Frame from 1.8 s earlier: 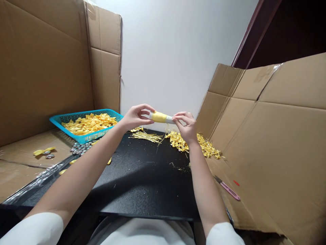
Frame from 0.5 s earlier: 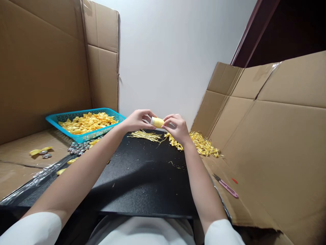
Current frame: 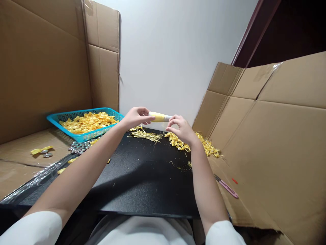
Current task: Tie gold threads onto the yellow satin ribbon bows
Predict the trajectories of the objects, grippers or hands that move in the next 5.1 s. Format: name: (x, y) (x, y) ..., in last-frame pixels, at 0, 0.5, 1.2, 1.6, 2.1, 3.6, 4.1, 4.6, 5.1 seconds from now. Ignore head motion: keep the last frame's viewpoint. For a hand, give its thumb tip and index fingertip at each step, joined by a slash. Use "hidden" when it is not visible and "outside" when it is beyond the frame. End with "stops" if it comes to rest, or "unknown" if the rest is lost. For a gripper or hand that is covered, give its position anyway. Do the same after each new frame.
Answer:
cone spool of yellow thread: (159, 117) (154, 121) (148, 129) (148, 109) (150, 110) (156, 116) (162, 117) (154, 122) (145, 117)
length of gold thread: (158, 138) (157, 144) (143, 150) (147, 141) (138, 147) (143, 148) (142, 149) (168, 126) (162, 126)
left hand: (156, 119)/(151, 117) (151, 109)/(150, 118) (148, 118)/(142, 124) (140, 102)/(140, 111) (142, 102)/(144, 111) (149, 106)/(150, 114) (156, 109)/(155, 116) (150, 114)/(147, 122) (143, 108)/(139, 115)
right hand: (165, 129)/(168, 130) (160, 140)/(162, 141) (186, 113)/(183, 116) (147, 138)/(151, 138) (141, 133)/(144, 129) (160, 124)/(163, 132) (147, 130)/(147, 132) (177, 113)/(180, 126) (170, 123)/(177, 131)

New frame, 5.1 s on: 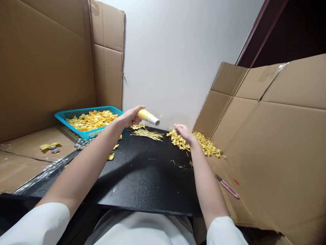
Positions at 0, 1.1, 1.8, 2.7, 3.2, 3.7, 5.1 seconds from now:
cone spool of yellow thread: (148, 116) hidden (124, 100) (144, 103) (131, 94) (133, 127) (150, 107)
length of gold thread: (164, 125) (150, 107) (147, 105) (152, 152) (163, 154) (122, 142) (132, 174)
right hand: (173, 123)/(180, 131) (224, 125)/(226, 132) (257, 141)/(253, 144) (148, 139)/(151, 130) (171, 124)/(173, 135) (190, 120)/(194, 130) (130, 151)/(130, 156)

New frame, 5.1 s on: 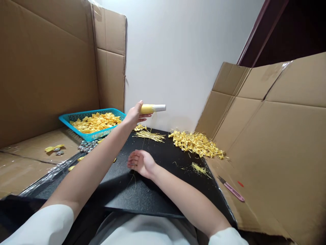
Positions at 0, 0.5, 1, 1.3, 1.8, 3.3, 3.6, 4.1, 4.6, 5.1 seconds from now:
cone spool of yellow thread: (151, 109) (155, 111) (160, 126) (157, 125) (159, 127) (162, 119) (162, 127) (159, 130) (149, 116) (138, 103)
length of gold thread: (134, 176) (130, 169) (132, 169) (132, 169) (132, 169) (131, 170) (143, 165) (159, 161) (159, 171) (157, 173)
left hand: (143, 101)/(147, 108) (147, 102)/(149, 108) (158, 112)/(156, 120) (156, 115)/(150, 120) (158, 115)/(153, 121) (152, 109)/(154, 119) (155, 115)/(154, 125) (154, 119)/(151, 127) (138, 107)/(141, 117) (126, 99)/(130, 103)
right hand: (132, 153)/(132, 158) (158, 131)/(161, 130) (161, 128)/(164, 135) (168, 121)/(173, 130) (168, 124)/(171, 130) (157, 132)/(161, 141) (171, 129)/(174, 136) (188, 114)/(185, 121) (164, 132)/(167, 143) (158, 141)/(155, 144)

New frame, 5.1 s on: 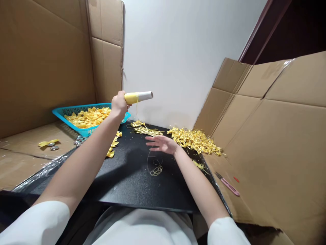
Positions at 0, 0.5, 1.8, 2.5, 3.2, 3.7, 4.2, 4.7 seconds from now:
cone spool of yellow thread: (137, 97) (147, 102) (149, 113) (154, 102) (164, 111) (170, 118) (170, 120) (178, 125)
pink-handled thread snips: (228, 184) (228, 184) (228, 184) (223, 177) (224, 166) (174, 127) (179, 129) (215, 137)
left hand: (124, 93)/(128, 97) (134, 94)/(137, 100) (143, 103)/(141, 112) (145, 94)/(147, 101) (157, 103)/(156, 109) (160, 109)/(158, 119) (161, 110)/(160, 119) (168, 114)/(167, 122)
right hand: (157, 137)/(154, 140) (166, 131)/(171, 127) (177, 129)/(167, 138) (212, 175)/(217, 173) (224, 169)/(223, 170) (171, 125)/(168, 130) (170, 125)/(170, 125) (207, 137)/(202, 144)

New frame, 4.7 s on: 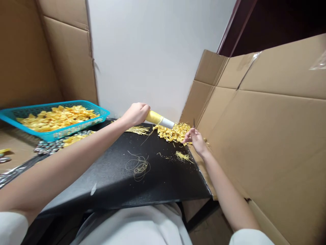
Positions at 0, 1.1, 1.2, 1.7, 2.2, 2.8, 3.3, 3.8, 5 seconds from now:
cone spool of yellow thread: (159, 120) (211, 144) stops
pink-handled thread snips: (194, 128) (219, 130) (223, 135) (217, 166) stops
length of gold thread: (140, 167) (140, 167) (140, 167) (140, 167) (140, 167) (140, 168) (138, 168) (164, 148) (142, 135)
left hand: (148, 108)/(148, 117) (135, 140)/(132, 142) (133, 142)/(130, 143) (131, 159)/(134, 157) (131, 154)/(131, 153) (133, 150)/(129, 153) (125, 127)/(126, 131) (69, 108)/(69, 110) unknown
right hand: (188, 129)/(185, 137) (214, 134)/(218, 136) (220, 136)/(221, 141) (215, 165)/(216, 166) (173, 151)/(174, 151) (145, 147)/(146, 149) (139, 144)/(140, 150) (192, 115)/(192, 124) (224, 157)/(231, 165)

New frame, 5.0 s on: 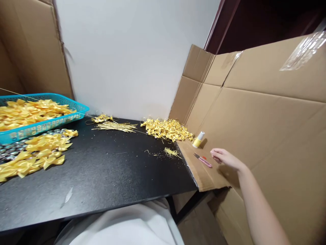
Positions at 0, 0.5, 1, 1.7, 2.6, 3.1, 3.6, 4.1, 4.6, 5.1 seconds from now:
length of gold thread: (127, 133) (128, 132) (145, 169) (140, 160) (140, 158) (139, 165) (139, 163) (141, 158) (142, 158) (129, 156)
right hand: (209, 152)/(215, 158) (206, 155)/(213, 161) (152, 149)/(154, 152) (148, 151)/(148, 151) (156, 143)/(154, 146) (143, 155)/(143, 159) (147, 150)/(145, 153) (163, 139)/(164, 142) (171, 134)/(171, 142) (180, 133)/(179, 139)

